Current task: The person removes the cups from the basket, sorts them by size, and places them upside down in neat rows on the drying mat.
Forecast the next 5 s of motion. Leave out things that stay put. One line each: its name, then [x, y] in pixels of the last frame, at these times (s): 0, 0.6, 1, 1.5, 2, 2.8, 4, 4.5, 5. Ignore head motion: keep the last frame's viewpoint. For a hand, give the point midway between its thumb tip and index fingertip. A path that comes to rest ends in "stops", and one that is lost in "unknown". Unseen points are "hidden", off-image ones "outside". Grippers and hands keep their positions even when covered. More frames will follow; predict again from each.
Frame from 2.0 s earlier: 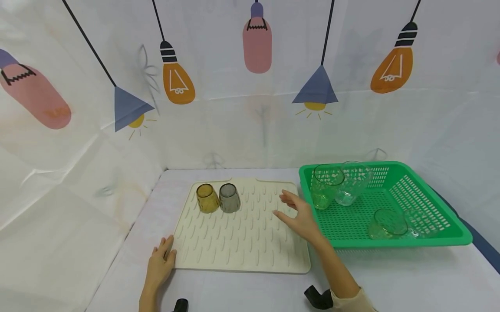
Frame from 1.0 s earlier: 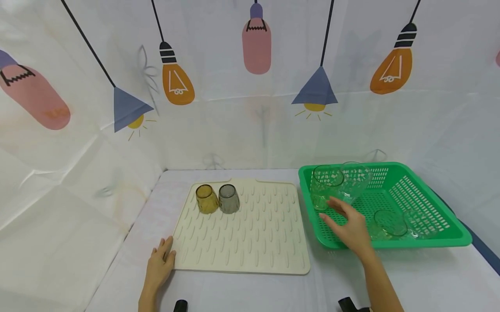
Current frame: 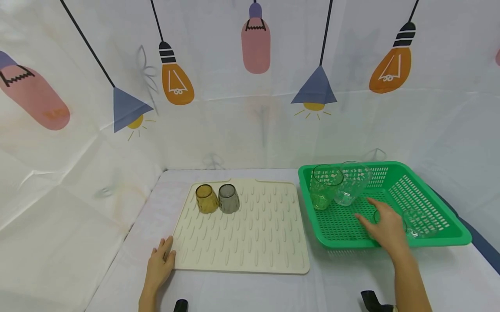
small pale green glass: [386, 224] [386, 224] [386, 224] [380, 225] [377, 225] [384, 210] [367, 207] [351, 206] [335, 206]
left hand: [169, 248] [169, 248] [169, 249] [169, 249] [170, 249] [170, 248] [177, 238] [204, 227] [230, 219]
right hand: [368, 210] [380, 212] [379, 216] [382, 225] [383, 225] [393, 204] [373, 202] [357, 201] [339, 201]

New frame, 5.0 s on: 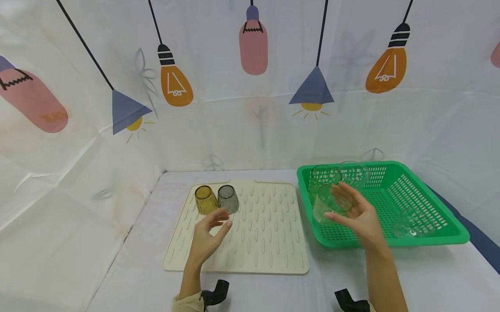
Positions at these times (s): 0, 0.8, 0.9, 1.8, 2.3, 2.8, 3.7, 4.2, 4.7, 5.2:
small pale green glass: [333, 204] [303, 209] [299, 209] [288, 213] [287, 213] [285, 212] [281, 216] [280, 216] [277, 211] [277, 210]
left hand: [229, 219] [262, 213] [265, 213] [279, 214] [280, 213] [281, 211] [284, 214] [281, 213] [265, 206] [264, 207]
right hand: [338, 201] [304, 208] [302, 208] [289, 211] [288, 213] [287, 211] [281, 216] [282, 218] [295, 215] [292, 214]

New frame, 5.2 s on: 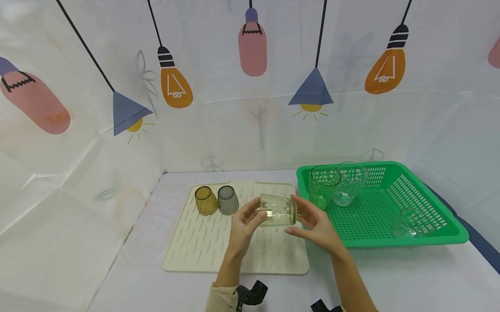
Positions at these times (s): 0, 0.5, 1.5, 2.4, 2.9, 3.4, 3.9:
small pale green glass: [277, 211] [280, 209] [284, 202] [278, 199] [273, 196] [266, 193] [260, 192]
left hand: [264, 208] [266, 208] [226, 236] [175, 252] [166, 253] stops
right hand: [292, 214] [290, 210] [295, 203] [290, 199] [282, 195] [271, 190] [263, 187]

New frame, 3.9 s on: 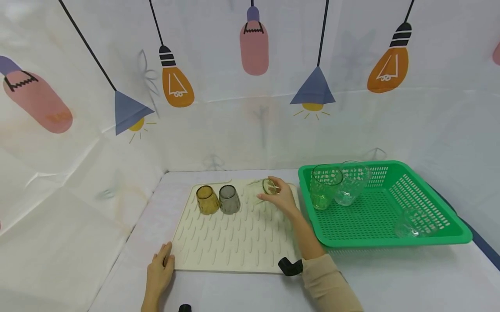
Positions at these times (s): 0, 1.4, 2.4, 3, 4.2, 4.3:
small pale green glass: [261, 192] [253, 194] stops
right hand: [264, 187] [253, 189] [253, 192] [260, 197] [352, 202] [365, 203]

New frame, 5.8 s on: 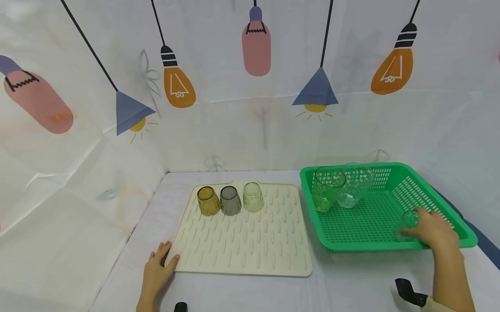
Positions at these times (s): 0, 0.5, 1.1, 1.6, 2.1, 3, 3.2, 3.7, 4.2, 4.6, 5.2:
small clear glass: [409, 225] [404, 226] [402, 225] [403, 219] [398, 211] [374, 211] [366, 211] [343, 209] [324, 213] [306, 215] [291, 218]
left hand: [171, 253] [171, 253] [171, 253] [171, 253] [171, 246] [198, 231] [207, 229] [233, 223] [259, 221] [270, 220] [277, 219]
right hand: [414, 222] [410, 226] [404, 224] [408, 216] [409, 206] [381, 206] [372, 207] [348, 206] [326, 210] [306, 213] [291, 217]

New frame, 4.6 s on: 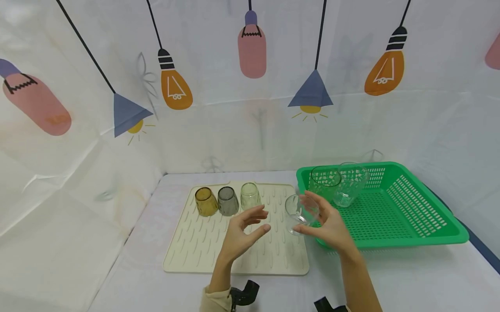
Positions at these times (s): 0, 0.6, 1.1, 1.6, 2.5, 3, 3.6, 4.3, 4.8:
small clear glass: [302, 213] [287, 216] [282, 215] [278, 216] [276, 219] [274, 217] [274, 215] [276, 213] [278, 212]
left hand: [267, 219] [274, 218] [280, 216] [280, 214] [276, 214] [265, 215] [261, 213] [264, 211] [255, 220]
right hand: [302, 212] [287, 216] [282, 217] [280, 217] [276, 218] [288, 217] [288, 217] [283, 212] [286, 211]

